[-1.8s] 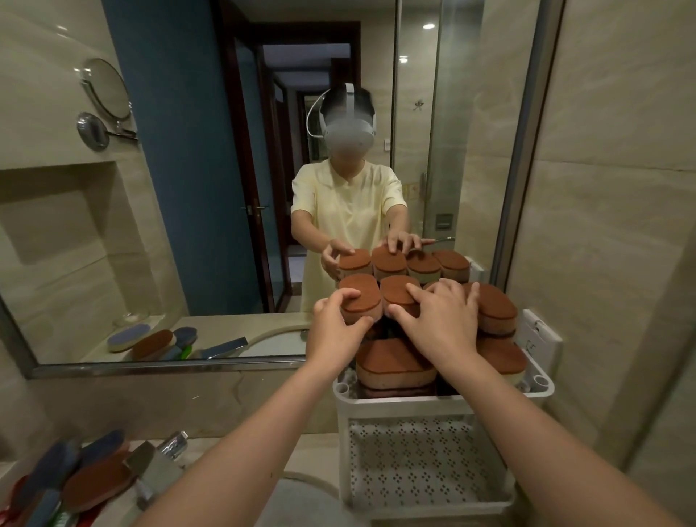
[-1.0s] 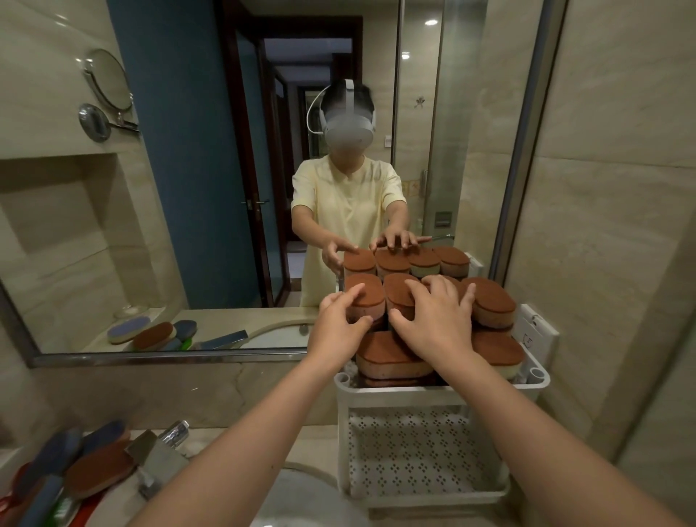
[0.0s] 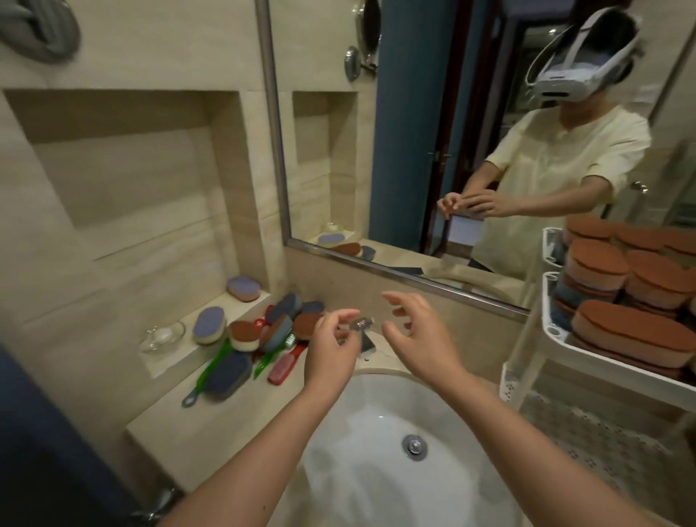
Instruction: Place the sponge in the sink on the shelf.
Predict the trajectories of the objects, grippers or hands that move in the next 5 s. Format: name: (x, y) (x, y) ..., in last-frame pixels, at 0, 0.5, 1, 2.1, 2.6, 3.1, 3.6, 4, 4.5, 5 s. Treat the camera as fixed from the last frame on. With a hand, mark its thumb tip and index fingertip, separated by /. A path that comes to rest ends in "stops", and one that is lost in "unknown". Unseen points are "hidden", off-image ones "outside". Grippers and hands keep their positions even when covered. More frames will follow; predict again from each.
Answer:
yellow sponge with brown top: (245, 335) (245, 335) (241, 333) (275, 317) (355, 312) (440, 301) (584, 300) (679, 289) (669, 306) (662, 312)
blue sponge with brown top: (275, 332) (275, 332) (273, 334) (307, 316) (391, 310) (482, 307) (634, 310) outside outside outside
left hand: (355, 334)/(362, 315) (270, 340)/(272, 322) (238, 336)/(238, 323) (262, 311)/(262, 300) (360, 307)/(345, 299) (452, 303)/(433, 291) (610, 304)/(575, 278) (690, 314)/(663, 250) (666, 315)/(680, 275) (661, 317)/(664, 285)
right hand: (385, 322)/(381, 293) (298, 332)/(302, 310) (269, 335)/(281, 317) (308, 312)/(314, 301) (373, 304)/(401, 296) (466, 301)/(489, 297) (621, 301)/(658, 294) outside outside outside

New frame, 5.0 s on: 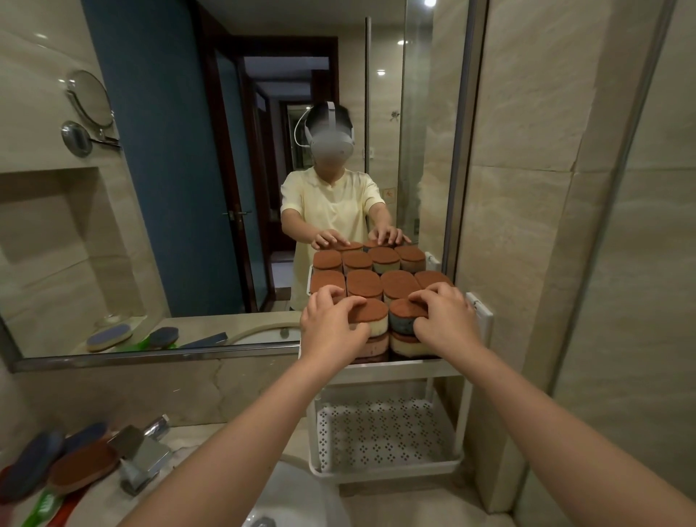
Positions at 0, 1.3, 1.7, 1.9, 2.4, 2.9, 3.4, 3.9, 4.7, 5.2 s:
left hand: (363, 320)/(362, 295) (107, 454)/(99, 433) outside outside outside outside outside outside outside outside
right hand: (423, 320)/(408, 294) (157, 435)/(142, 398) (16, 505)/(2, 474) outside outside outside outside outside outside (11, 466)/(29, 450)

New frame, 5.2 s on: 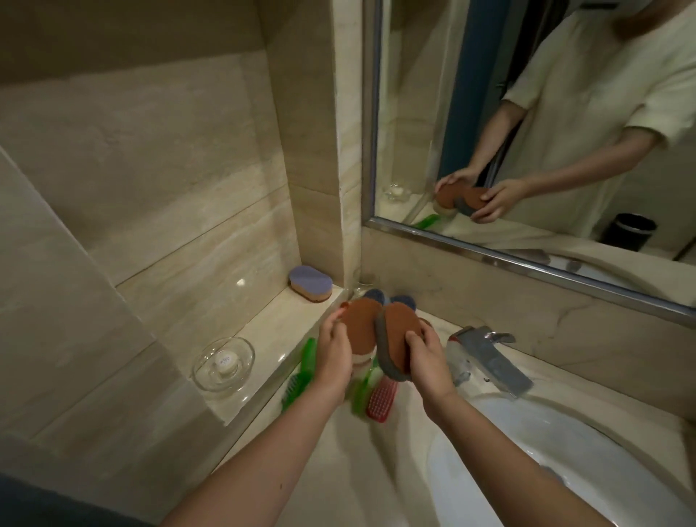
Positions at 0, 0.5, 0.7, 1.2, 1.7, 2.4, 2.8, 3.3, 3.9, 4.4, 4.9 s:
blue sponge with brown top and navy pad: (398, 340) (611, 356) outside outside hidden outside outside outside outside stops
yellow sponge with brown top and purple pad: (360, 328) (547, 338) (675, 349) outside hidden outside outside outside outside stops
left hand: (339, 324)/(345, 307) (529, 339)/(535, 302) outside/(659, 309) outside unknown
right hand: (410, 330)/(411, 316) (611, 351)/(638, 312) outside outside unknown

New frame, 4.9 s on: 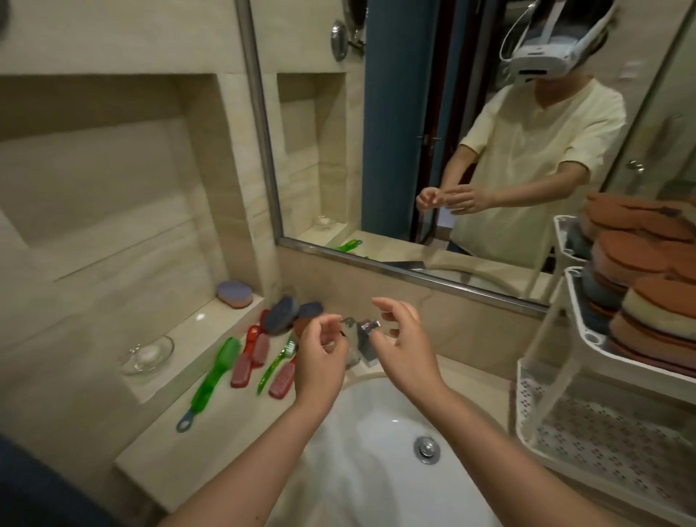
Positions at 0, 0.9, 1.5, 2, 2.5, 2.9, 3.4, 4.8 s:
blue sponge with brown top and navy pad: (280, 315) (280, 315) (283, 313) (284, 316) (279, 300) (322, 300) (405, 294) (640, 216)
pink sponge with brown top: (311, 330) (311, 330) (301, 334) (303, 326) (311, 293) (354, 294) (451, 300) outside
left hand: (343, 337)/(343, 320) (277, 324)/(272, 308) (285, 320)/(273, 300) (288, 322)/(271, 305) (278, 299)/(272, 290) (312, 290)/(300, 278) (401, 278)/(391, 251) outside/(676, 185)
right hand: (373, 332)/(368, 300) (297, 328)/(300, 305) (302, 343)/(306, 313) (298, 337)/(307, 317) (299, 290)/(310, 286) (341, 290)/(365, 274) (440, 294)/(464, 271) outside

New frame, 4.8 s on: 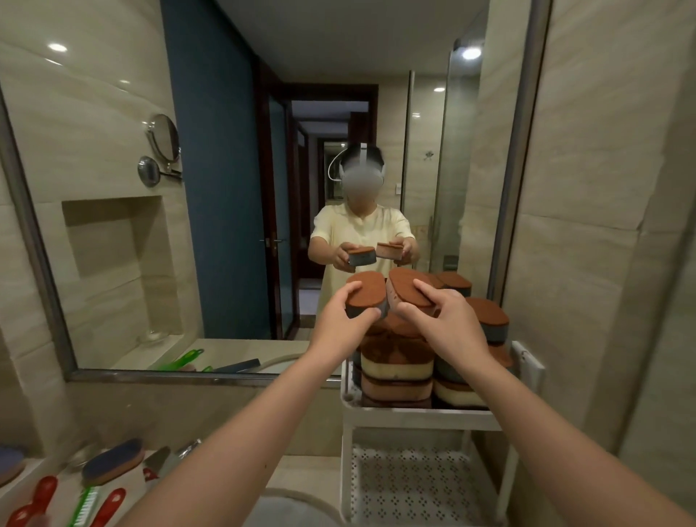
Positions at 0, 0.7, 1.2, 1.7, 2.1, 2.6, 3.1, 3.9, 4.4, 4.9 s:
blue sponge with brown top and navy pad: (367, 296) (371, 305) stops
pink sponge with brown top: (412, 292) (407, 304) (409, 309) (412, 313) stops
pink sponge with brown top and navy pad: (113, 462) (113, 462) (113, 462) (113, 462) (113, 462) (113, 462) (113, 462) (113, 458) (109, 459) (6, 483)
left hand: (378, 305)/(362, 277) (384, 311)/(372, 293) (388, 317)/(374, 295) (341, 340)/(329, 316) (231, 408)/(220, 382) (94, 473)/(83, 443) (55, 480)/(49, 458) (101, 468)/(92, 451) (102, 462)/(89, 447) (18, 477)/(2, 464)
right hand: (399, 301)/(416, 276) (395, 309)/(411, 292) (398, 313)/(412, 298) (358, 331)/(358, 298) (245, 396)/(239, 362) (114, 452)/(115, 416) (92, 459)/(105, 428) (118, 455)/(130, 442) (113, 451)/(123, 438) (9, 453)/(8, 459)

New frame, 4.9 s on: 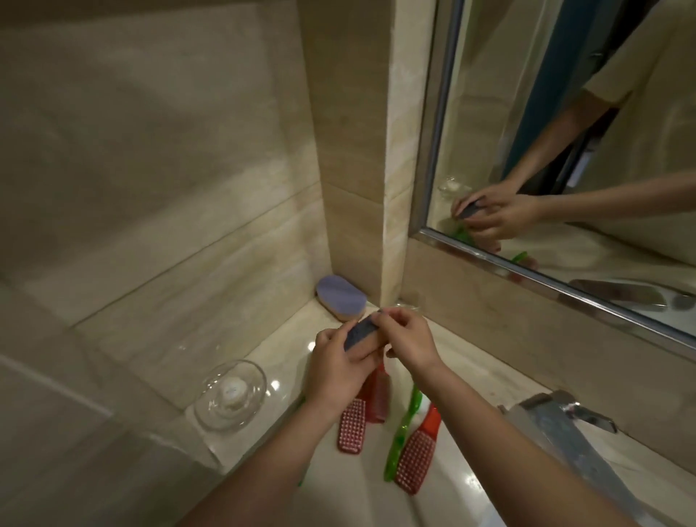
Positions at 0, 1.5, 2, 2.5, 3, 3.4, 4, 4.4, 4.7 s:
pink sponge with brown top and navy pad: (365, 337) (311, 329) (398, 340) (648, 446) outside hidden hidden hidden hidden
pink sponge with brown top and purple pad: (340, 297) (357, 313) (450, 351) outside outside hidden hidden hidden hidden
left hand: (385, 349)/(365, 319) (311, 328)/(307, 331) (402, 347)/(396, 348) (693, 493)/(682, 483) outside unknown
right hand: (375, 316)/(372, 320) (358, 318)/(365, 307) (474, 375)/(453, 357) outside unknown

